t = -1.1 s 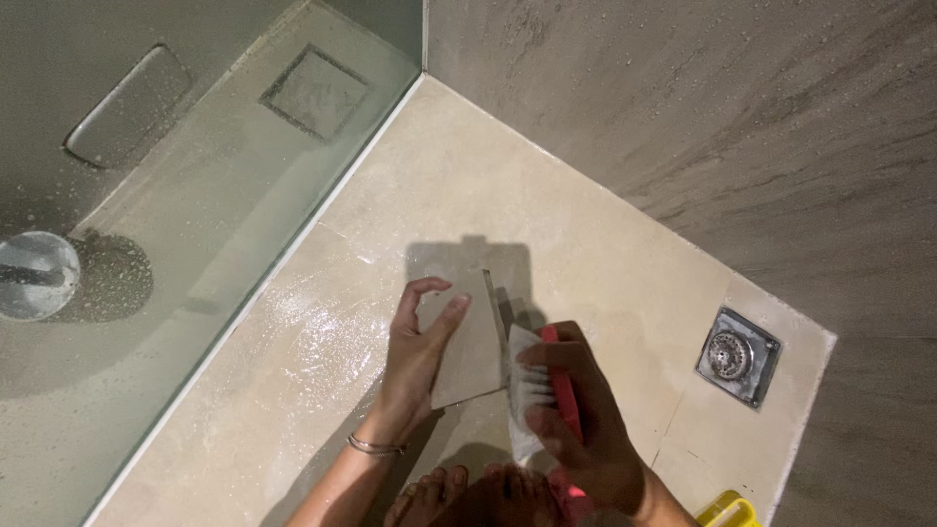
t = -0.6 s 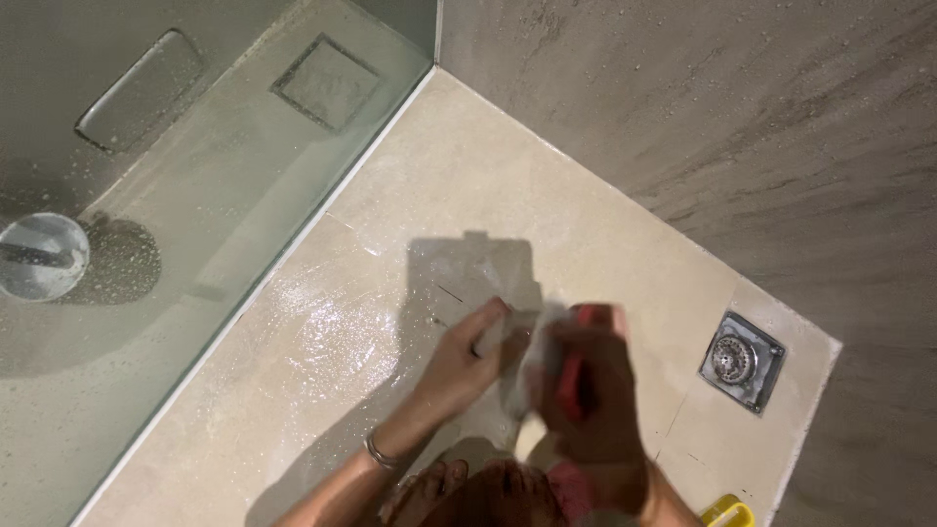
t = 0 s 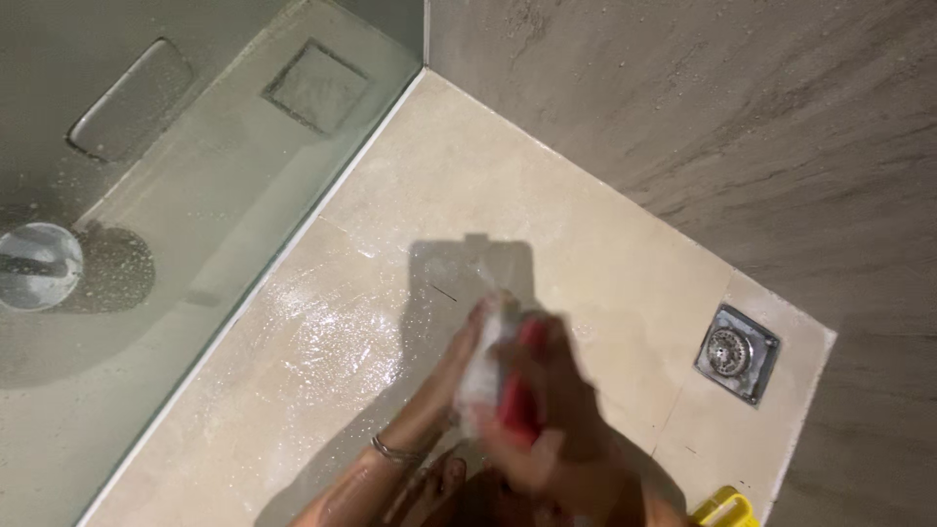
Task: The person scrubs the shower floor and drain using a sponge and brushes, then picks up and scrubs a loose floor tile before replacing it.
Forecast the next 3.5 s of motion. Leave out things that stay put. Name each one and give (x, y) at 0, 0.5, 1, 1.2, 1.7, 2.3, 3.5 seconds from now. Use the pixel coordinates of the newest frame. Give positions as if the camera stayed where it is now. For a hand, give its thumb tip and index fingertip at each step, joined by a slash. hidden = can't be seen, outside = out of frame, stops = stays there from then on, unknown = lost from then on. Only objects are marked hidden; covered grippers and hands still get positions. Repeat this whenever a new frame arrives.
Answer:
beige square tile drain cover: (480, 359) (459, 359) (455, 335) (456, 336) (451, 340) (466, 340) (646, 359)
red scrub brush with white bristles: (509, 381) (515, 345) (489, 376) (489, 371) (491, 384) (487, 394) (587, 362)
left hand: (476, 314)/(496, 305) (467, 305)/(498, 324) (441, 299)/(484, 318) (449, 299)/(487, 316) (441, 294)/(480, 308) (462, 309)/(509, 308) (578, 345)/(583, 341)
right hand: (483, 413)/(491, 369) (480, 350)/(504, 306) (446, 392)/(469, 351) (456, 395)/(478, 347) (458, 413)/(478, 360) (443, 426)/(466, 372) (670, 380)/(663, 387)

